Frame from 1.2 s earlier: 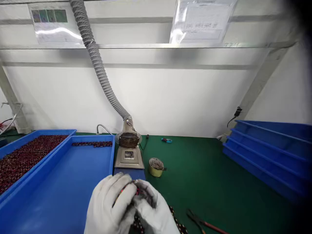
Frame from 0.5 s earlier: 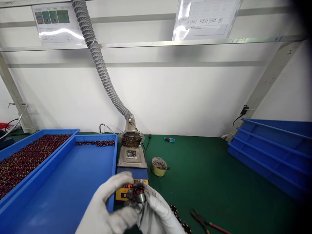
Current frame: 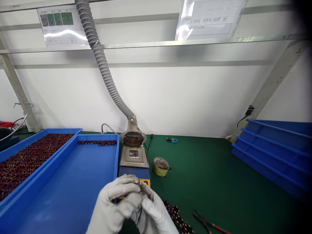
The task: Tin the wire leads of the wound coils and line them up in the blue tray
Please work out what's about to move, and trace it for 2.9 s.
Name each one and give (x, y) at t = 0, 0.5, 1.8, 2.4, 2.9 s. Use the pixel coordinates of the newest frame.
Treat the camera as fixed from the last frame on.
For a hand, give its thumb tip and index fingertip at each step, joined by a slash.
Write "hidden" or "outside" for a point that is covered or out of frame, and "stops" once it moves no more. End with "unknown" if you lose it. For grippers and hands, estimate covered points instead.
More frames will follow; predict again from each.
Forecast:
wound ring coil: (140, 194) (138, 194) (142, 204) (138, 194) hidden
left hand: (133, 199)/(138, 189) (134, 193)/(137, 192) (132, 199)/(134, 202) (123, 194)/(123, 199) (122, 186)/(122, 183)
right hand: (138, 194)/(136, 185) (139, 197)/(137, 185) (142, 191)/(142, 188) (138, 201)/(144, 189) unknown

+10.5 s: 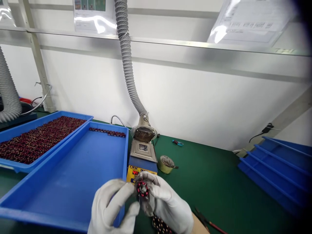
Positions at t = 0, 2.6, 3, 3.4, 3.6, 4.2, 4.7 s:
wound ring coil: (142, 190) (108, 135) hidden hidden hidden hidden hidden
wound ring coil: hidden hidden hidden hidden hidden (155, 175) (165, 179)
left hand: (127, 201)/(127, 182) (113, 143)/(111, 139) (112, 138)/(110, 136) (110, 150)/(109, 150) (115, 160)/(115, 161) (143, 182)/(151, 184) (156, 184)/(163, 171)

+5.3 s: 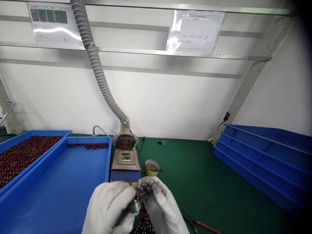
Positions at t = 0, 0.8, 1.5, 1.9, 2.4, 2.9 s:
wound ring coil: (135, 203) (130, 197) (127, 202) (127, 204) (131, 203) (130, 203)
left hand: (129, 204)/(134, 193) (132, 212)/(135, 192) (108, 187)/(110, 188) (123, 202)/(122, 202) (126, 205)/(127, 203) (123, 206)/(128, 203)
right hand: (151, 185)/(146, 185) (130, 201)/(129, 186) (128, 184)/(125, 191) (129, 188)/(126, 189) (131, 186)/(129, 188) (133, 183)/(130, 187)

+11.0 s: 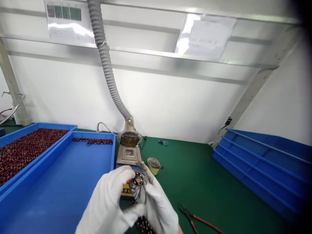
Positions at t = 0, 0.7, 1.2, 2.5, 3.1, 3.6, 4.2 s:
wound ring coil: (138, 179) (138, 182) (139, 184) (140, 182) (138, 184) (137, 186) (136, 190)
left hand: (132, 199)/(132, 175) (133, 182)/(137, 175) (136, 185)/(138, 177) (137, 187)/(141, 177) (137, 190)/(141, 177) (131, 185)/(135, 181) (126, 186)/(129, 184)
right hand: (145, 182)/(141, 167) (143, 177)/(140, 169) (143, 180)/(137, 170) (144, 182)/(140, 172) (145, 182)/(137, 178) (136, 177)/(132, 177) (136, 176)/(133, 179)

